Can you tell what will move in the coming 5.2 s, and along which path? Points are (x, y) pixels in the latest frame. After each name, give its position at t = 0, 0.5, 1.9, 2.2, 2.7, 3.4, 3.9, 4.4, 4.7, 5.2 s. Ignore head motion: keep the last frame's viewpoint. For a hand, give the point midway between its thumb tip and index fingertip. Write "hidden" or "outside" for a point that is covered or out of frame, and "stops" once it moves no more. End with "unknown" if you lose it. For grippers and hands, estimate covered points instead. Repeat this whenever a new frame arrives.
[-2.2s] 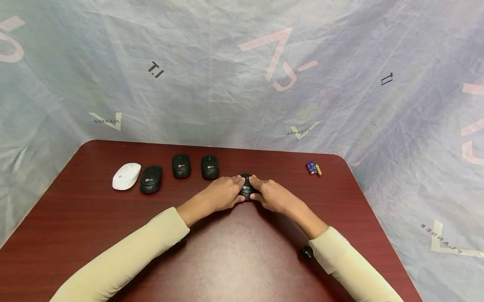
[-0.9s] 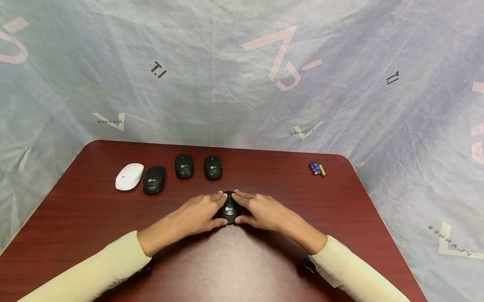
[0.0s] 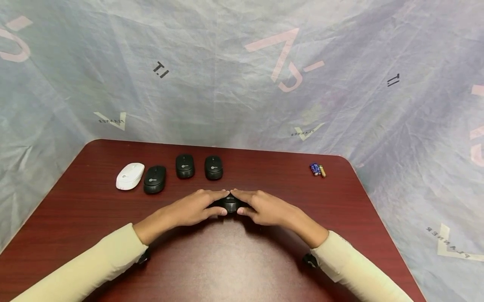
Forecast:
black wireless mouse: (231, 204) (233, 189) (234, 199) (235, 199) (236, 194) (232, 201) stops
black mouse battery cover: hidden hidden (238, 187) (239, 186) (240, 182) (247, 179) (258, 199) stops
left hand: (229, 201) (232, 185) (235, 186) stops
right hand: (234, 201) (236, 187) (235, 193) (235, 190) (238, 183) (248, 178) (260, 197) (261, 201) (260, 201) (267, 196)

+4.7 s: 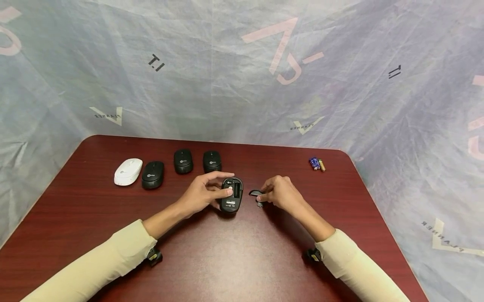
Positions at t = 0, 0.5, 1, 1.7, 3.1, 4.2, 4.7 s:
gold and green AA battery: (322, 165) (322, 165) (322, 165) (322, 165) (327, 170) (274, 181) (257, 183)
right hand: (259, 197) (266, 191) (292, 179) (327, 164) (326, 163) (275, 176) (257, 178)

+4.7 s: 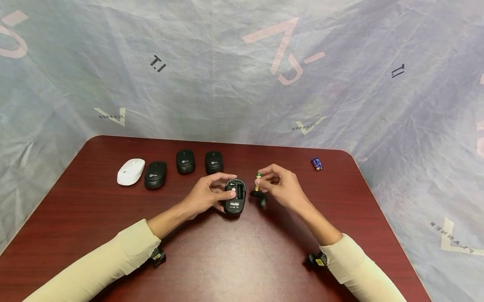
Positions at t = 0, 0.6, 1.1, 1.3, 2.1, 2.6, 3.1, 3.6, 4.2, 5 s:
gold and green AA battery: (258, 183) (244, 187) (240, 188) (240, 192) stops
right hand: (258, 178) (244, 183) (240, 188) (241, 181) (242, 184) (253, 180) (259, 192) (259, 195) (260, 191) (255, 205)

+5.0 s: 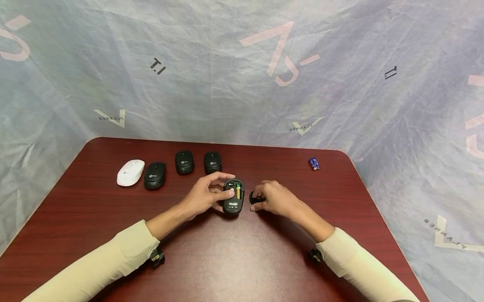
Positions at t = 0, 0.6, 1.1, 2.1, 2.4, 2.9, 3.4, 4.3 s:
black mouse battery cover: (256, 198) (254, 191) (254, 179) (239, 181) (238, 182) (238, 185) (236, 181) hidden
left hand: (235, 187) (235, 187) (235, 187) (236, 189) (236, 189) (236, 188) (232, 182) (233, 197)
right hand: (253, 204) (257, 192) (256, 177) (242, 178) (241, 180) (239, 181) (233, 190) (236, 196)

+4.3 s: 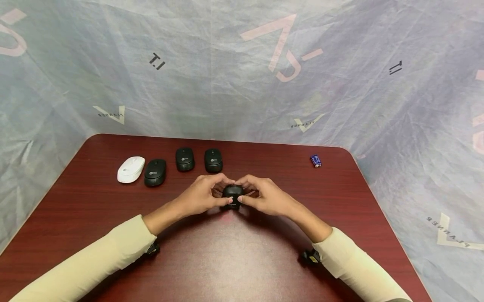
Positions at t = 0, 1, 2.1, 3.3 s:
black wireless mouse: (233, 195) (230, 215) (218, 209) (179, 190)
left hand: (234, 195) (224, 224) (216, 218) (176, 198)
right hand: (237, 194) (235, 219) (222, 213) (183, 193)

